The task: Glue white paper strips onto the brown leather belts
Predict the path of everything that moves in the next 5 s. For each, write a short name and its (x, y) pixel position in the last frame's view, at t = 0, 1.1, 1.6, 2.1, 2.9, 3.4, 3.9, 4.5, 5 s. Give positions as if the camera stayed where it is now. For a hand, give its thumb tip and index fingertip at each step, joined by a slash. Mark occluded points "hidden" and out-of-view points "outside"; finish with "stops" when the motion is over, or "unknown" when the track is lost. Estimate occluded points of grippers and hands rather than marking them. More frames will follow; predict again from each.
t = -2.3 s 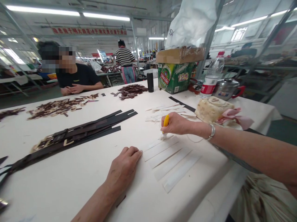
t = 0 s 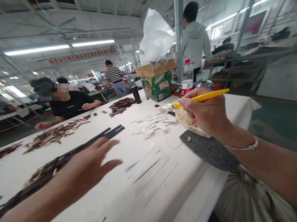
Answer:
yellow glue brush: (197, 99) (151, 122) (129, 141) (129, 144) (158, 101) (162, 102) (155, 106) (127, 135) (128, 141)
white paper strip: hidden (135, 152) (138, 159) stops
white paper strip: hidden hidden hidden hidden (144, 129) (141, 129) (118, 137) (134, 152) (134, 156)
left hand: (135, 146)/(133, 134) (116, 171)/(122, 169) (118, 172)/(124, 170) (117, 172)/(123, 170) (137, 133)/(135, 133) (136, 127)/(134, 128) (103, 146)/(107, 145) (116, 169)/(120, 171) (113, 169)/(117, 171)
right hand: (180, 99)/(184, 103) (140, 127)/(145, 127) (124, 146)/(127, 145) (129, 150)/(129, 150) (149, 104)/(154, 105) (152, 106)/(157, 107) (145, 110)/(150, 110) (122, 140)/(126, 139) (128, 147)/(127, 147)

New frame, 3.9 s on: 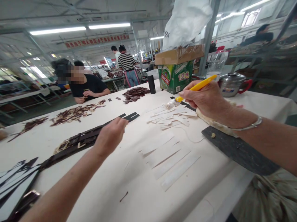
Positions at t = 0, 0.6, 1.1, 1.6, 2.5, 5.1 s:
yellow glue brush: (192, 90) (150, 120) (147, 127) (157, 117) (184, 92) (177, 98)
white paper strip: (139, 120) (152, 138) (152, 142) stops
white paper strip: hidden hidden hidden hidden (148, 128) (144, 139)
left hand: (125, 127)/(128, 127) (134, 150)/(137, 153) (131, 150)/(134, 152) (135, 138)/(137, 138) (136, 131)/(136, 132) (132, 123)/(131, 124)
right hand: (179, 94)/(184, 95) (145, 124)/(148, 124) (147, 132)/(147, 132) unknown

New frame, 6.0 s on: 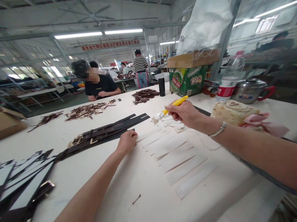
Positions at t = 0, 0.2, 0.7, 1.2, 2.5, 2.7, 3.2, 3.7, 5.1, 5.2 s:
yellow glue brush: (172, 107) (161, 113) (148, 123) (155, 124) (191, 94) (197, 92) (202, 90) (201, 91) (208, 92) (207, 92)
left hand: (136, 137)/(138, 138) (138, 139)/(140, 141) (130, 145)/(136, 142) (135, 146)/(137, 148) (166, 119)/(162, 118) (166, 119)/(162, 117) (164, 115)/(162, 113) (161, 114)/(158, 113) (153, 110)/(151, 109) (147, 113)/(144, 112)
right hand: (164, 107)/(169, 108) (153, 115)/(159, 114) (142, 128)/(146, 126) (153, 132)/(153, 129) (183, 96)/(184, 97) (189, 94)/(190, 94) (193, 92)/(193, 93) (192, 93)/(193, 94) (199, 94)/(200, 94) (198, 94)/(200, 94)

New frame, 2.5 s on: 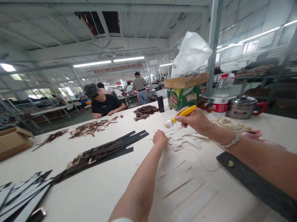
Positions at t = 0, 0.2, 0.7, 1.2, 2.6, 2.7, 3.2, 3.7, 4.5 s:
yellow glue brush: (181, 115) (186, 114) (190, 112) (190, 113) (195, 114) (193, 115) (161, 129) (141, 144) (163, 127)
white paper strip: hidden hidden hidden hidden (160, 133) (155, 135) (147, 150) (145, 155) (147, 151)
left hand: (165, 136)/(161, 135) (165, 136)/(162, 134) (164, 132)/(162, 130) (160, 131)/(158, 129) (152, 127)/(150, 126) (146, 130)/(144, 129) (138, 151)/(137, 149) (131, 163)/(137, 160) (130, 156)/(134, 157)
right hand: (174, 118)/(177, 117) (178, 116)/(181, 115) (182, 114)/(184, 114) (181, 115)/(184, 114) (187, 116)/(189, 115) (185, 116)/(189, 115) (155, 132)/(159, 131) (136, 148)/(139, 146) (159, 131)/(161, 129)

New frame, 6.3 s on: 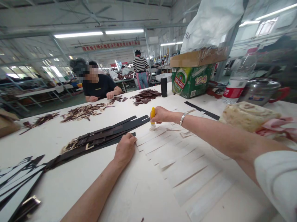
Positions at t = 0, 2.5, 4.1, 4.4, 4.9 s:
yellow glue brush: (153, 118) outside stops
brown leather belt with gold buckle: hidden (100, 130) hidden outside outside
white paper strip: (211, 199) (211, 199) (202, 183) (216, 182) (290, 198)
left hand: (133, 141)/(137, 142) (96, 135)/(99, 132) unknown
right hand: (148, 119)/(150, 120) (213, 196)/(210, 152) (242, 185)/(234, 172) (274, 192)/(266, 181) outside

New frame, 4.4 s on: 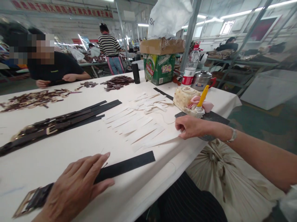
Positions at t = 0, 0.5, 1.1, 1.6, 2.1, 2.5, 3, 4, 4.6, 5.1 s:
brown leather belt with gold buckle: (97, 176) (81, 195) (81, 195) (79, 189) (84, 185) (87, 183) (89, 181) (93, 178) (85, 182) outside
white paper strip: (160, 140) (177, 132) (88, 155) (115, 173) (118, 172) (120, 171) (122, 171) (128, 168) (121, 169) outside
left hand: (111, 177)/(110, 153) (180, 143)/(172, 137) (93, 160)/(102, 137) (84, 188)/(90, 188) (87, 187)/(93, 182) (87, 188)/(99, 180) (87, 189)/(101, 177) (87, 192)/(103, 182) (83, 190)/(97, 176) outside
right hand: (182, 135)/(180, 131) (189, 135)/(188, 125) (108, 178)/(113, 157) (124, 175)/(114, 177) (124, 172)/(117, 174) (126, 171)/(118, 174) (128, 170)/(124, 174) (147, 165)/(146, 165) (140, 177)/(141, 176) unknown

